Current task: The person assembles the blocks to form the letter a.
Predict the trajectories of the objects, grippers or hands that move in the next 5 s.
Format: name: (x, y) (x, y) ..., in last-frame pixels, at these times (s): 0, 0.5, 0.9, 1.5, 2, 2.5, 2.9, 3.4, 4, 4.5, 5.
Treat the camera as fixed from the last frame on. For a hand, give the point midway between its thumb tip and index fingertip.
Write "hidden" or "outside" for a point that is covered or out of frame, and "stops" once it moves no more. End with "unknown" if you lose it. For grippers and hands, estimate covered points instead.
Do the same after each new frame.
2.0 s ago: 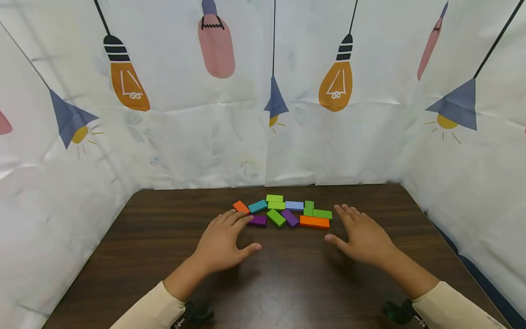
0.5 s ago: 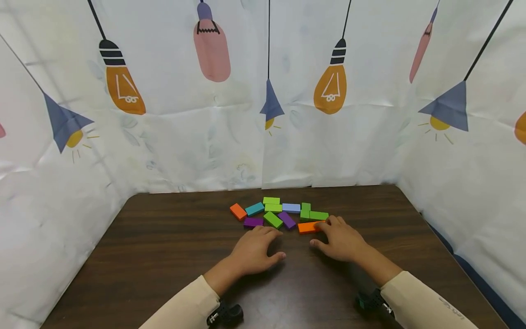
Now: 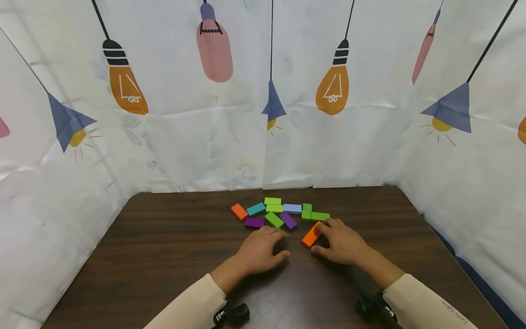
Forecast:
small green square block: (307, 207) (307, 207) (307, 207) (307, 207) (307, 207) (307, 207) (307, 207) (308, 206) (310, 203) (315, 211) (320, 224)
left hand: (282, 247) (288, 247) (297, 250) (304, 252) stops
right hand: (307, 244) (307, 247) (308, 246) (305, 245) (309, 230) (306, 213) (303, 210) (304, 208) (306, 207) (312, 216) (317, 230)

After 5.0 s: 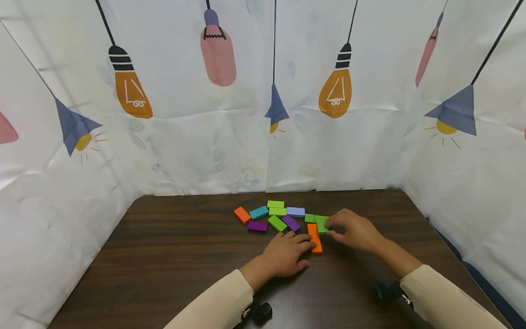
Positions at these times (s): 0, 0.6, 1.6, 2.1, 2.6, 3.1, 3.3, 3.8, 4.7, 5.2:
small green square block: (323, 227) (323, 250) (318, 258) stops
left hand: (306, 257) (306, 256) (306, 257) (306, 257) (305, 257) (290, 234) (286, 230) stops
right hand: (320, 233) (321, 255) (316, 266) (310, 246) stops

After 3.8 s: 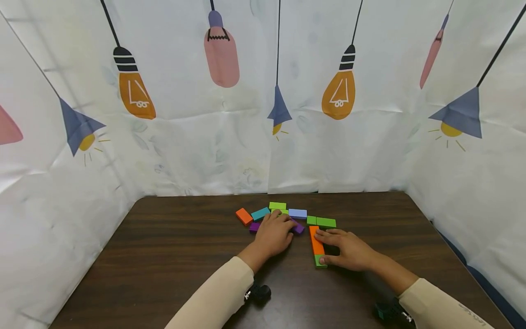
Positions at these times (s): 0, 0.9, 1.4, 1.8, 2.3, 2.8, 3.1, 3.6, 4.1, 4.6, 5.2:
left hand: (287, 231) (289, 229) (290, 229) (289, 229) (281, 228) (275, 232) (272, 231) (270, 227) (272, 227) stops

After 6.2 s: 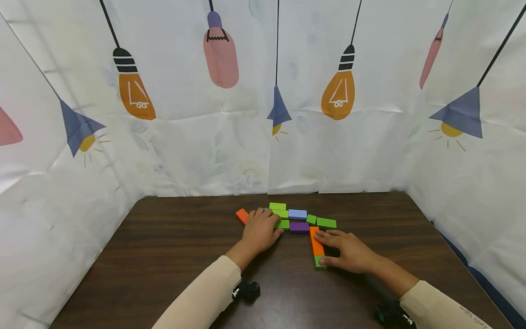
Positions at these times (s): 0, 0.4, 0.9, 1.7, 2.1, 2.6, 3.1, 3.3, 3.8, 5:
magenta-purple block: hidden hidden (262, 229) (261, 232) (261, 233) (264, 237) (277, 247) (282, 251) (296, 263) (318, 286)
left hand: (274, 227) (267, 227) (258, 231) (252, 237) (252, 237) (255, 241) (268, 251) (273, 256) (287, 269) (310, 294)

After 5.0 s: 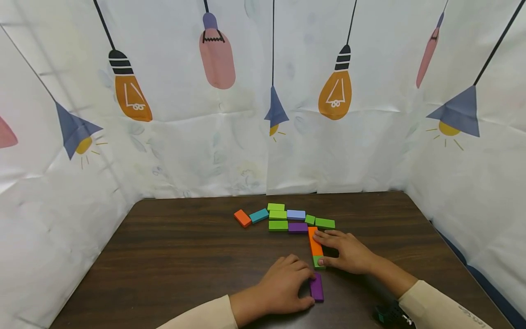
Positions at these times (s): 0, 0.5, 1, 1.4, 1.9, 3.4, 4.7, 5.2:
short red-orange block: (242, 218) (242, 218) (242, 218) (242, 218) (242, 218) (245, 220) (241, 228) (244, 231)
left hand: (309, 295) (314, 291) (316, 289) (317, 289) (304, 269) (236, 224) (231, 230) (235, 235)

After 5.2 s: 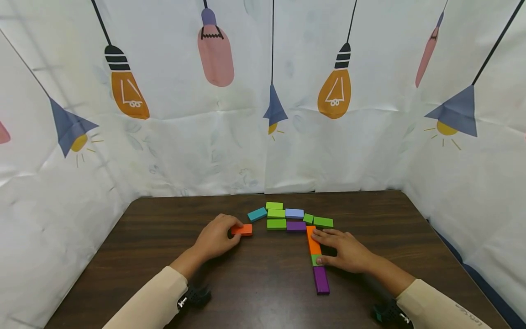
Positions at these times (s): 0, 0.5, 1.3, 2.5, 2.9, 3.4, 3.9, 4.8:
short red-orange block: (242, 230) (257, 235) (280, 249) (298, 260) stops
left hand: (233, 234) (247, 240) (271, 253) (290, 266) (292, 268) (290, 255) (259, 226) (247, 219)

